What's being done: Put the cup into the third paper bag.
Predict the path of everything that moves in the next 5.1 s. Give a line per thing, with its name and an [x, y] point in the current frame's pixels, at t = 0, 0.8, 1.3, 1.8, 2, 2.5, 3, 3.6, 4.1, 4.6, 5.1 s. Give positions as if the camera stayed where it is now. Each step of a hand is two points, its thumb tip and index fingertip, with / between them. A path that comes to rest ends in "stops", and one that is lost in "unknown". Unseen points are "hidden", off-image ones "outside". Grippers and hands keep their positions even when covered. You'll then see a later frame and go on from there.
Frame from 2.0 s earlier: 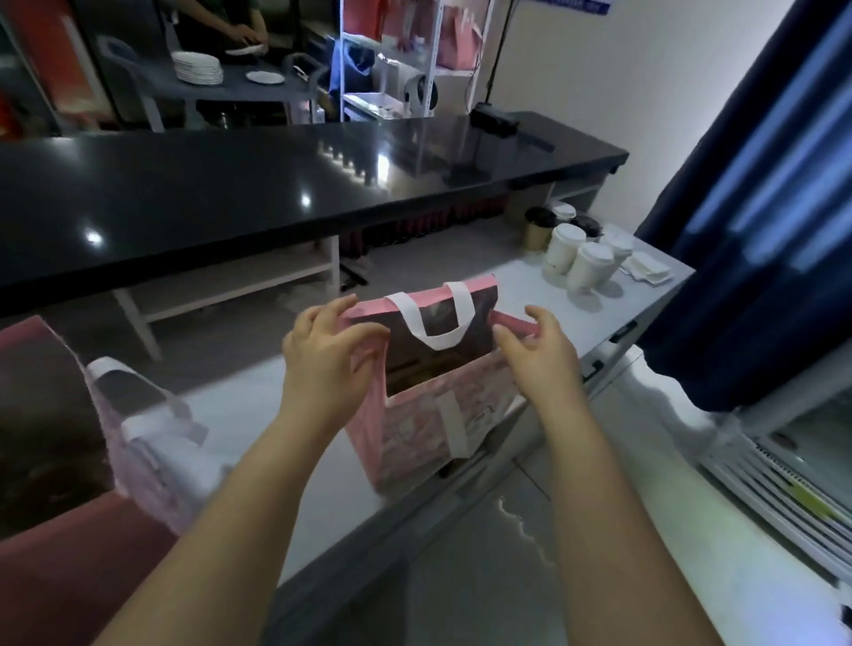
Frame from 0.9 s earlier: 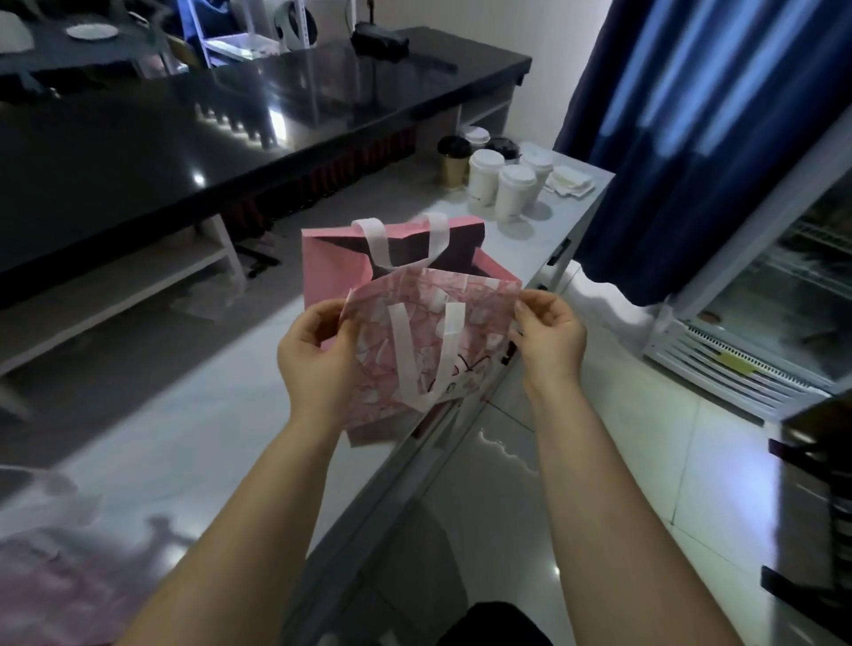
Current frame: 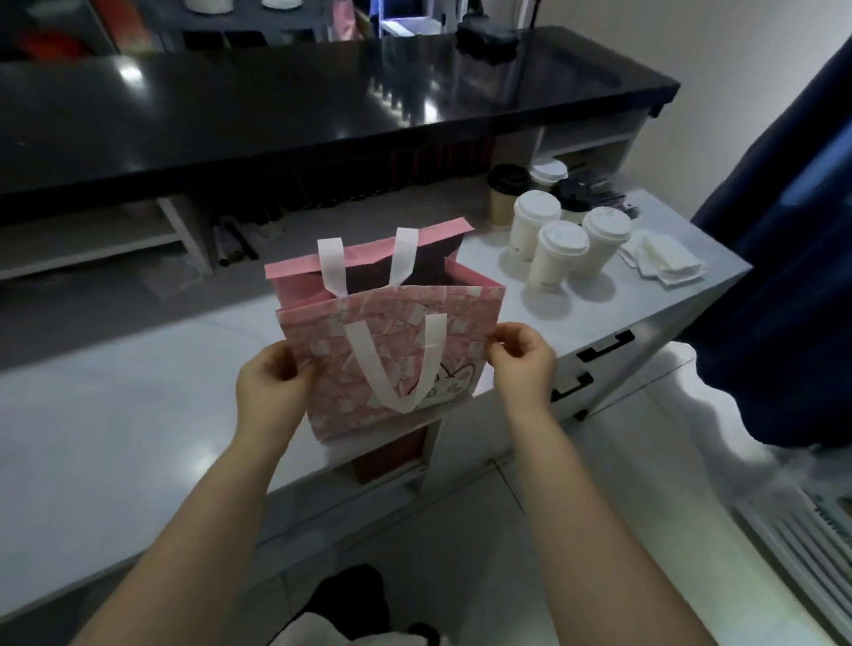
pink patterned bag with white handles: [389, 336] [408, 239] [395, 238] [395, 238] [395, 238] [395, 238] [395, 238] [403, 242] stops
white paper cup with white lid: [556, 254] [556, 254] [556, 254] [548, 250] [545, 255] [551, 145] [421, 132] [396, 216] [407, 187] [424, 234] [381, 245]
left hand: [320, 355]/[318, 341] [357, 227]/[343, 199] [539, 170]/[541, 144] [561, 206]/[556, 186] [550, 205]/[544, 184] [493, 159]/[483, 141] [357, 187]/[360, 169] [388, 252]/[354, 141] [394, 246]/[355, 136] [392, 264]/[360, 143] [392, 267]/[360, 150]
right hand: [488, 338]/[488, 333] [490, 240]/[494, 218] [558, 215]/[555, 191] [539, 256]/[550, 228] [543, 268]/[545, 228] [548, 159]/[546, 99] [416, 148]/[399, 73] [390, 231]/[361, 181] [403, 209]/[380, 149] [411, 242]/[399, 191] [385, 263]/[361, 206]

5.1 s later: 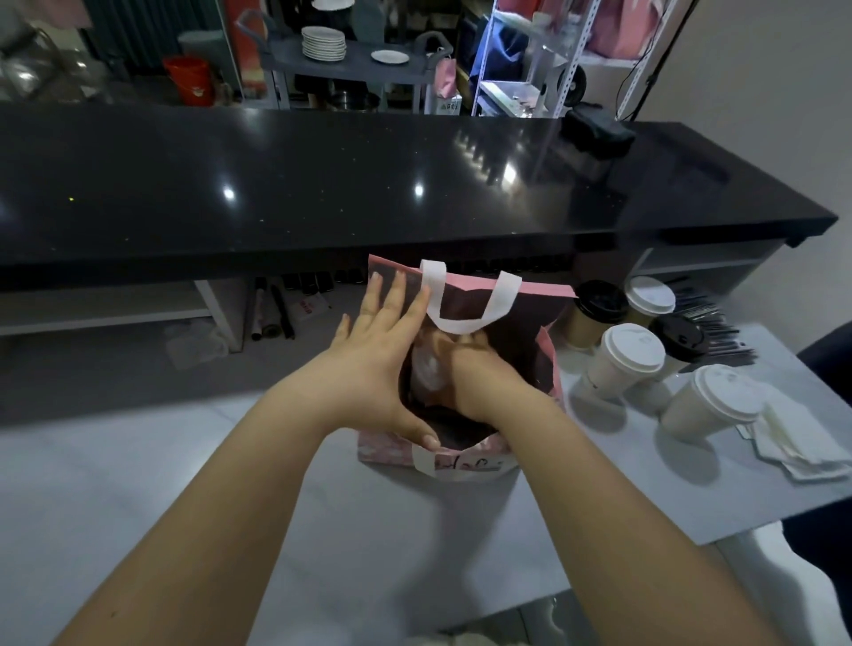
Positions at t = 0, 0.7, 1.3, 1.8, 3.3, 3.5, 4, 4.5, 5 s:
white paper cup with white lid: [430, 369] [419, 380] [450, 373] stops
white paper cup with white lid: [711, 402] [711, 402] [711, 402] hidden [695, 355] [689, 337] [646, 255] [605, 230] [536, 335]
left hand: [437, 448]/[428, 281] [435, 450]/[414, 289] [416, 328]/[413, 293] [602, 324]/[599, 305] [661, 346]/[657, 315] [638, 336]/[639, 298] [548, 304]/[551, 275] [506, 381]/[508, 281] [491, 417]/[486, 283]
right hand: [430, 397]/[416, 322] [400, 396]/[398, 345] [461, 367]/[458, 327] [631, 360]/[626, 335] [711, 390]/[699, 312] [705, 373]/[688, 287] [657, 288]/[648, 189] [618, 248]/[631, 139] [520, 372]/[527, 279]

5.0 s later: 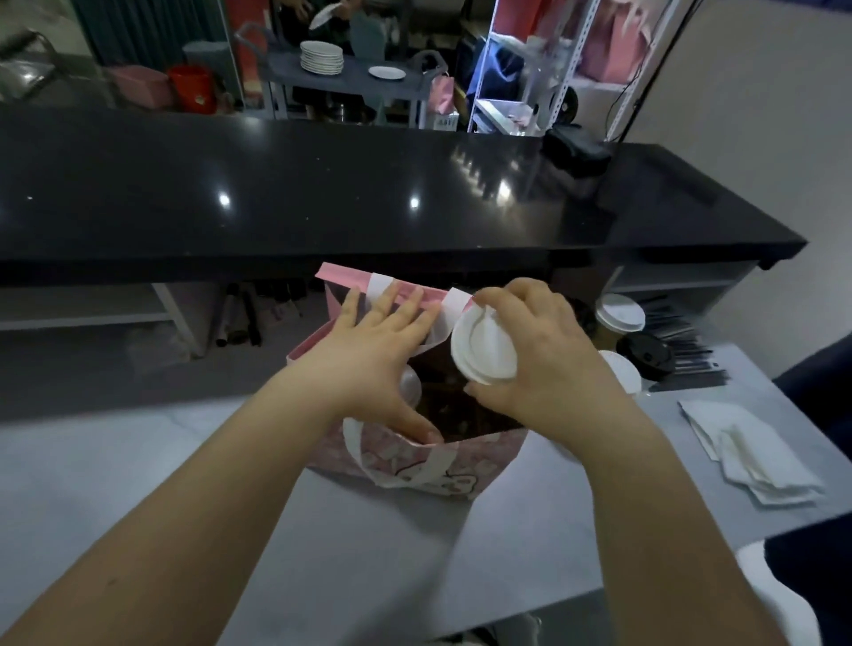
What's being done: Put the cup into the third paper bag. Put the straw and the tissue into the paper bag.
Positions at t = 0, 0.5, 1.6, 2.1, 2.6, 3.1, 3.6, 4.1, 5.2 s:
pink patterned bag with white handles: [419, 406] [423, 401] [430, 400] [426, 396] [403, 414] stops
white paper cup with white lid: [487, 349] [460, 384] [441, 406] [447, 389] [456, 391] [465, 393] stops
left hand: [437, 432]/[439, 295] [441, 438]/[433, 306] [452, 438]/[440, 309] [455, 400]/[429, 300] [519, 351]/[508, 306] [702, 381]/[686, 359] [745, 384]/[732, 368] [708, 385]/[692, 371] [707, 391]/[695, 367]
right hand: [465, 386]/[474, 293] [453, 415]/[457, 344] [423, 417]/[436, 365] [429, 393]/[430, 344] [539, 353]/[533, 331] [714, 398]/[710, 374] [741, 387]/[729, 368] [684, 360]/[673, 335] [688, 347]/[678, 345]

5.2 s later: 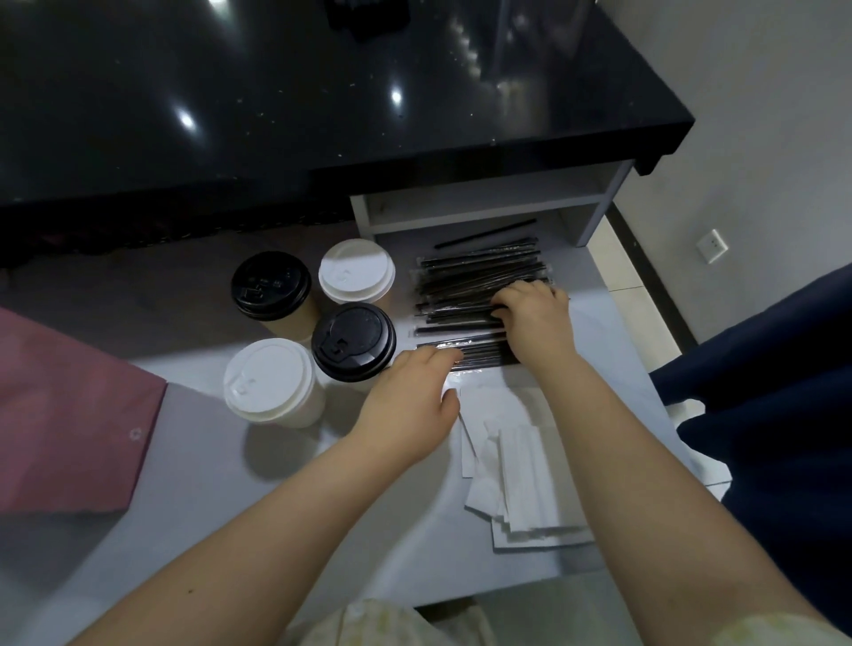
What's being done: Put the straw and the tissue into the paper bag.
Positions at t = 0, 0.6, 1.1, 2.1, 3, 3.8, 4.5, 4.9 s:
pink patterned bag with white handles: [69, 420] [69, 420] [69, 420] [69, 420] [88, 397] [54, 385] stops
bunch of wrapped black straws: [479, 301] [481, 303] [398, 241] outside outside outside stops
left hand: [449, 387]/[456, 348] [448, 387]/[454, 346] [333, 309]/[338, 274] outside outside outside [420, 511]/[434, 469] [457, 526]/[458, 495]
right hand: [502, 306]/[496, 302] [508, 309]/[498, 305] [424, 277]/[434, 276] outside outside outside [554, 562]/[550, 523] [497, 519]/[539, 491]

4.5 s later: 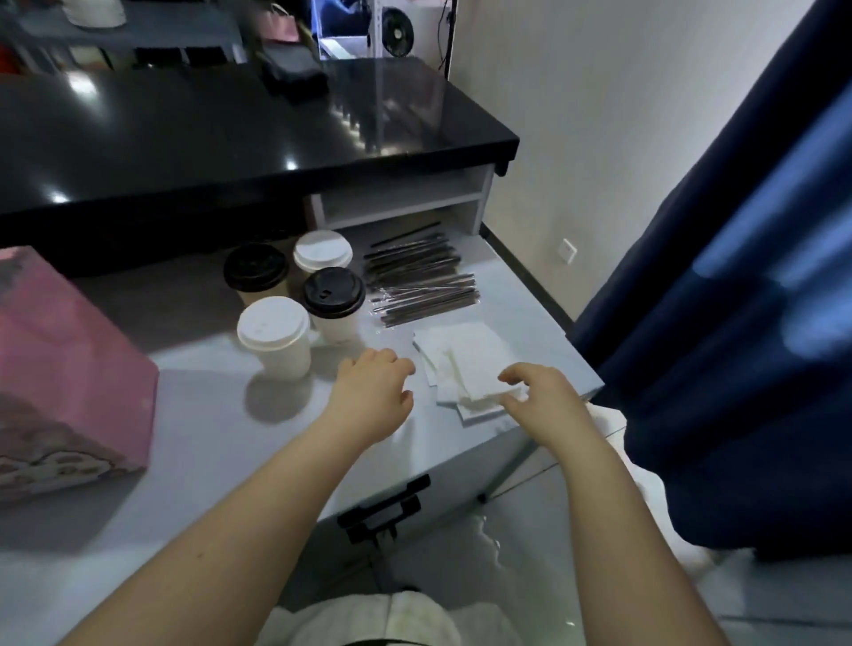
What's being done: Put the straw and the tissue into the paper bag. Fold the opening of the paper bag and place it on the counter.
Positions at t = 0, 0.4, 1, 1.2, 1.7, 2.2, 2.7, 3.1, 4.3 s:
pink patterned bag with white handles: [67, 380] [67, 380] [67, 380] [67, 380] [67, 380] [67, 380] [67, 380] [84, 394] [78, 397]
folded white tissue: [485, 366] [483, 358] [488, 358] [482, 346] [398, 299] [33, 218] outside outside outside
left hand: [409, 385]/[412, 363] [435, 403]/[430, 391] [425, 401]/[423, 379] [418, 390]/[415, 367] [323, 353]/[311, 324] outside outside outside outside
right hand: [504, 396]/[496, 376] [462, 392]/[485, 375] [489, 384]/[494, 372] [491, 374]/[490, 363] [416, 285]/[413, 276] [44, 142]/[3, 123] outside outside outside

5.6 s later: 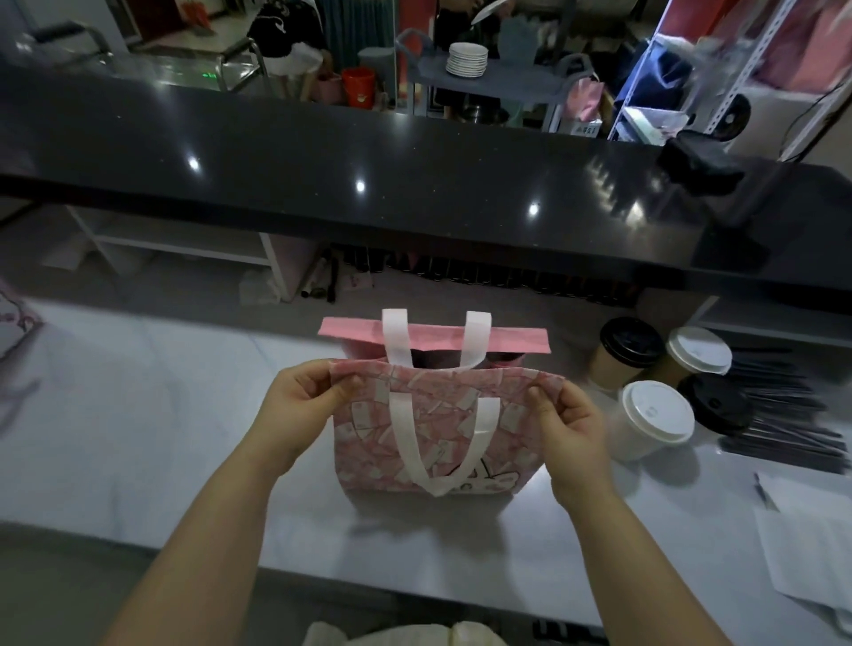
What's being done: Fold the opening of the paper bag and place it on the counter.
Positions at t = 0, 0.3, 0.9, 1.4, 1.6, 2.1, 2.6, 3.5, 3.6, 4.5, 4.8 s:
pink patterned bag with white handles: [437, 413] [442, 406] [442, 408] [439, 414] [437, 412] [443, 418] [444, 414] [440, 424] stops
left hand: [357, 380]/[366, 363] [359, 377]/[354, 360] [377, 364]/[365, 345] [388, 368]/[384, 341] [385, 362]/[380, 338] [385, 366]/[382, 344] [378, 366]/[380, 345] [363, 387]/[350, 372] [367, 378]/[352, 371] [427, 368]/[435, 371] [408, 375]/[401, 364]
right hand: [528, 390]/[524, 381] [526, 394]/[532, 390] [514, 369]/[519, 348] [510, 368]/[511, 306] [501, 360]/[468, 334] [518, 286]/[520, 289] [520, 418]/[537, 316] [515, 388]/[522, 371] [517, 376]/[527, 361] [470, 368]/[464, 378] [498, 363]/[486, 354]

